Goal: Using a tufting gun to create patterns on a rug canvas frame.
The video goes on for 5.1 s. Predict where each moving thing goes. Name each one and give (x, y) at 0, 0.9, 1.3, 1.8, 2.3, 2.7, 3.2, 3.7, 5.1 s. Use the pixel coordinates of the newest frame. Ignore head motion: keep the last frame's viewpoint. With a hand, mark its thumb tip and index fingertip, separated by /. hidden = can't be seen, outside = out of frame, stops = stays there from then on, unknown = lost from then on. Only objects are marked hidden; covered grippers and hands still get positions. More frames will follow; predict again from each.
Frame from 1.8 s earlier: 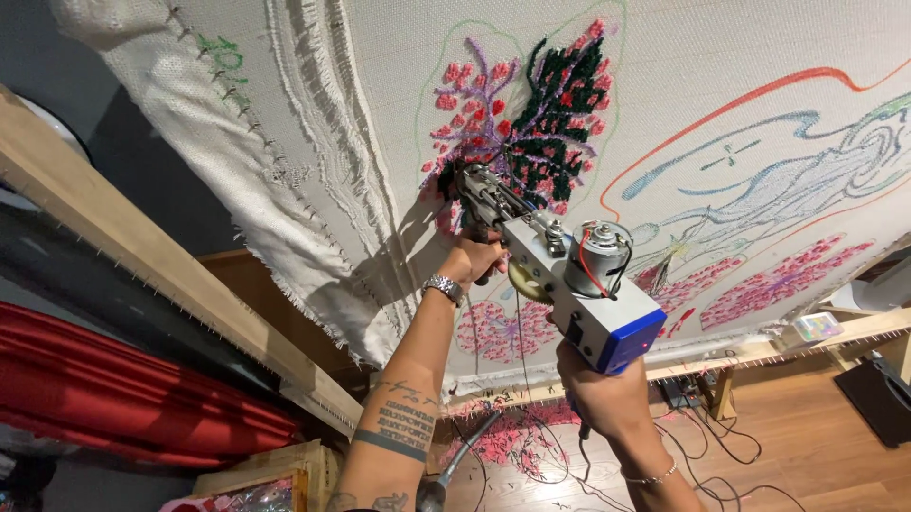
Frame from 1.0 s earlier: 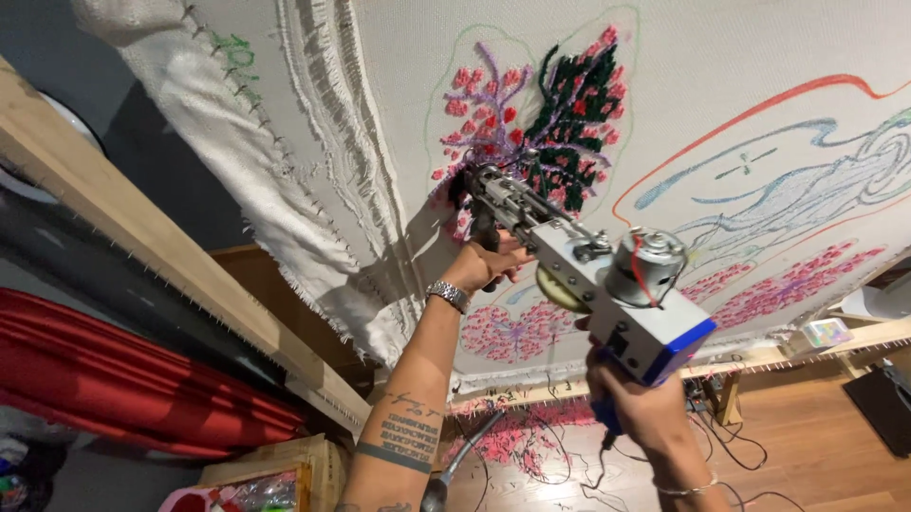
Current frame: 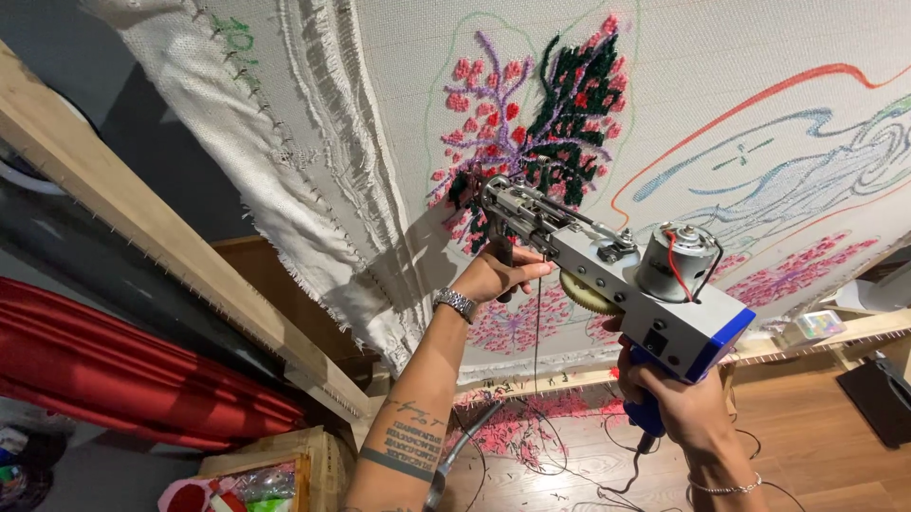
silver and blue tufting gun: (615, 277) (571, 277) (589, 276) (650, 280) (646, 287) (627, 279) (593, 265) (577, 270) (632, 288)
left hand: (548, 267)/(548, 268) (510, 236)/(511, 244) (514, 241)/(515, 240) (564, 257)/(560, 247) (564, 267)/(564, 266) (555, 266)/(552, 268) (536, 244)/(530, 238) (522, 234)/(519, 240) (559, 270)/(557, 268)
right hand: (627, 372)/(617, 336) (573, 357)/(569, 329) (589, 359)/(584, 335) (661, 377)/(642, 332) (659, 382)/(646, 339) (641, 370)/(626, 334) (600, 345)/(597, 323) (580, 349)/(577, 327) (649, 379)/(631, 338)

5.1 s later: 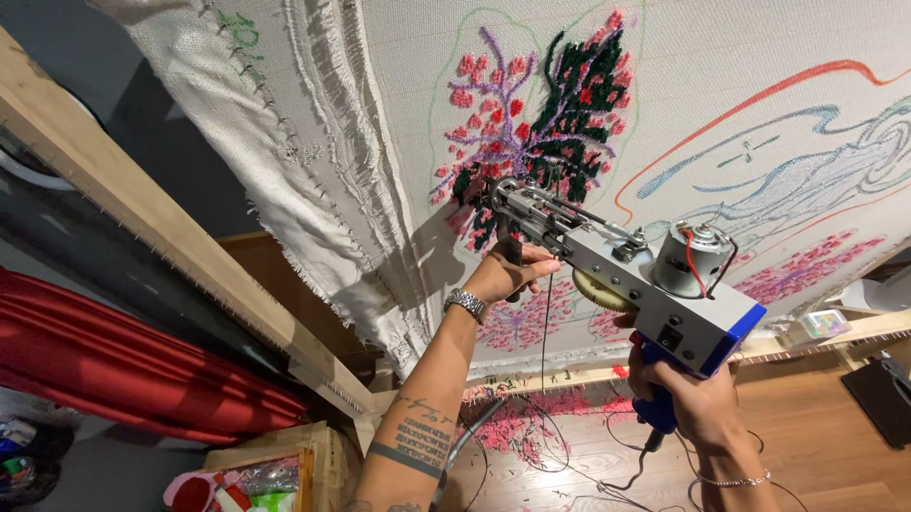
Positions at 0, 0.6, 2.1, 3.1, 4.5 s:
silver and blue tufting gun: (629, 282) (595, 268) (661, 280) (711, 296) (705, 302)
left hand: (558, 264)/(556, 263) (540, 246)/(539, 247) (575, 254)/(574, 256) (476, 173)/(471, 171) (476, 181)/(467, 161)
right hand: (644, 371)/(627, 331) (603, 351)/(599, 318) (674, 375)/(659, 333) (723, 396)/(713, 361) (718, 398)/(694, 352)

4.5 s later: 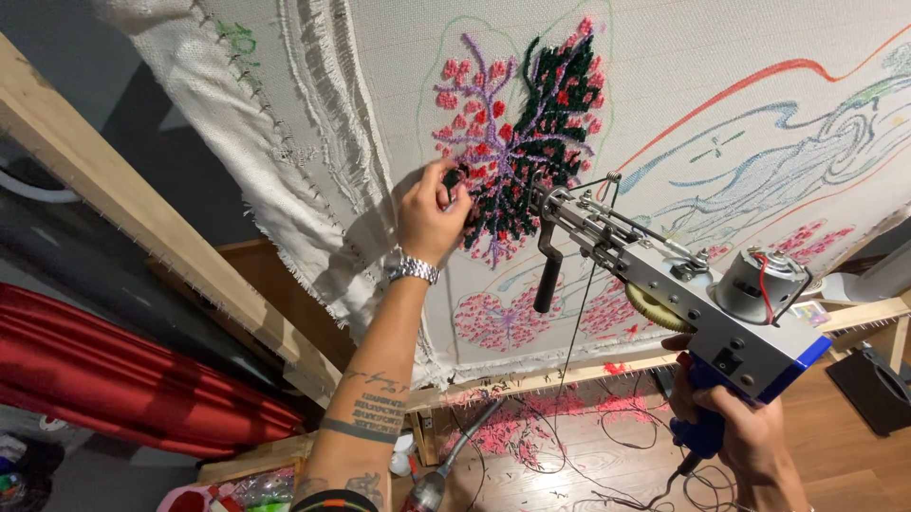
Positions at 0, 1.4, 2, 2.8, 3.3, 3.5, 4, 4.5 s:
silver and blue tufting gun: (686, 300) (664, 307) (649, 296) (626, 283) (580, 279) (572, 285) (587, 285) (630, 289)
left hand: (462, 188)/(452, 169) (568, 281)/(571, 287) (567, 279)/(561, 279) (559, 267)/(549, 263) (518, 242)/(513, 254) (516, 244)/(508, 249) (479, 219)/(496, 220) (552, 260)/(552, 256)
right hand: (701, 394)/(677, 350) (691, 406)/(666, 361) (672, 390)/(644, 345) (644, 372)/(622, 331) (574, 348)/(572, 325) (570, 354)/(567, 335) (586, 357)/(588, 339) (637, 376)/(637, 349)

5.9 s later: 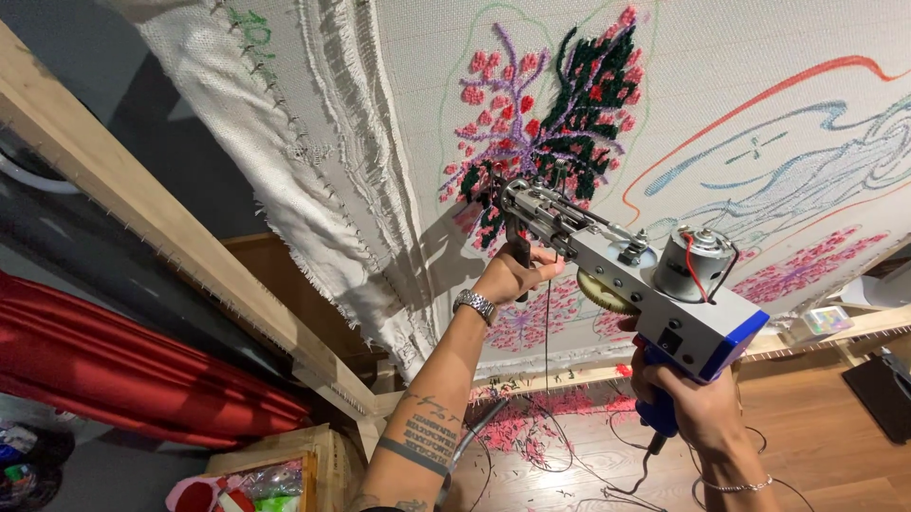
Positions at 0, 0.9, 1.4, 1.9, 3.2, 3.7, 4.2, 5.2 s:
silver and blue tufting gun: (633, 283) (598, 274) (649, 286) (670, 292) (601, 278) (617, 283) (659, 290) (630, 294)
left hand: (564, 266)/(560, 266) (539, 230)/(531, 240) (570, 258)/(572, 254) (581, 266)/(580, 265) (540, 239)/(531, 252) (547, 243)/(542, 245) (578, 260)/(579, 260) (566, 274)/(558, 271)
right hand: (648, 370)/(639, 337) (595, 351)/(590, 327) (656, 379)/(644, 335) (680, 387)/(666, 350) (601, 354)/(598, 330) (617, 366)/(616, 338) (667, 389)/(655, 347) (645, 381)/(634, 353)

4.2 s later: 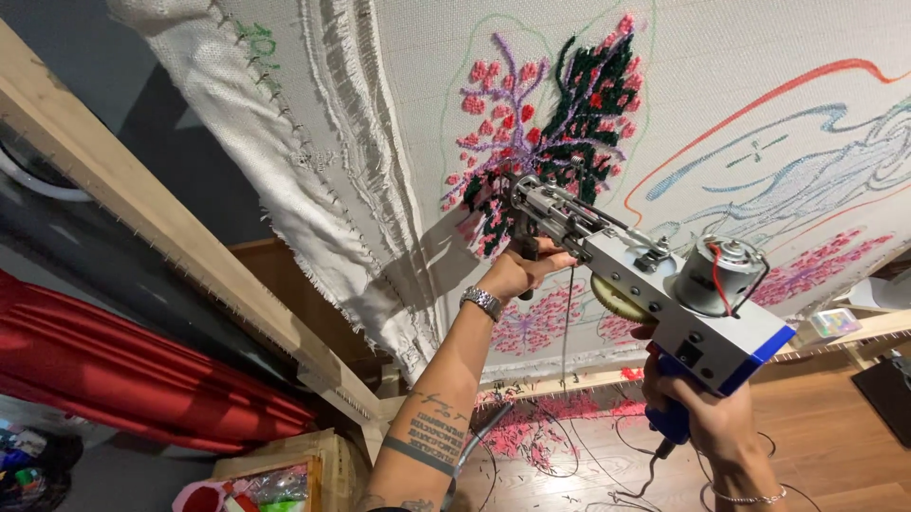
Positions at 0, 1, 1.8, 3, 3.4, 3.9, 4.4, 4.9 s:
silver and blue tufting gun: (652, 287) (624, 292) (573, 286) (656, 300) (629, 292) (620, 285) (583, 281) (599, 285)
left hand: (572, 259)/(574, 259) (561, 273)/(555, 270) (524, 241)/(513, 257) (577, 266)/(560, 277) (567, 272)/(558, 269) (565, 268)/(556, 272) (527, 246)/(521, 259) (534, 245)/(521, 252)
right hand: (659, 384)/(648, 343) (639, 377)/(628, 349) (573, 355)/(577, 342) (663, 396)/(663, 365) (644, 376)/(636, 350) (634, 368)/(630, 347) (582, 351)/(581, 332) (595, 359)/(594, 338)

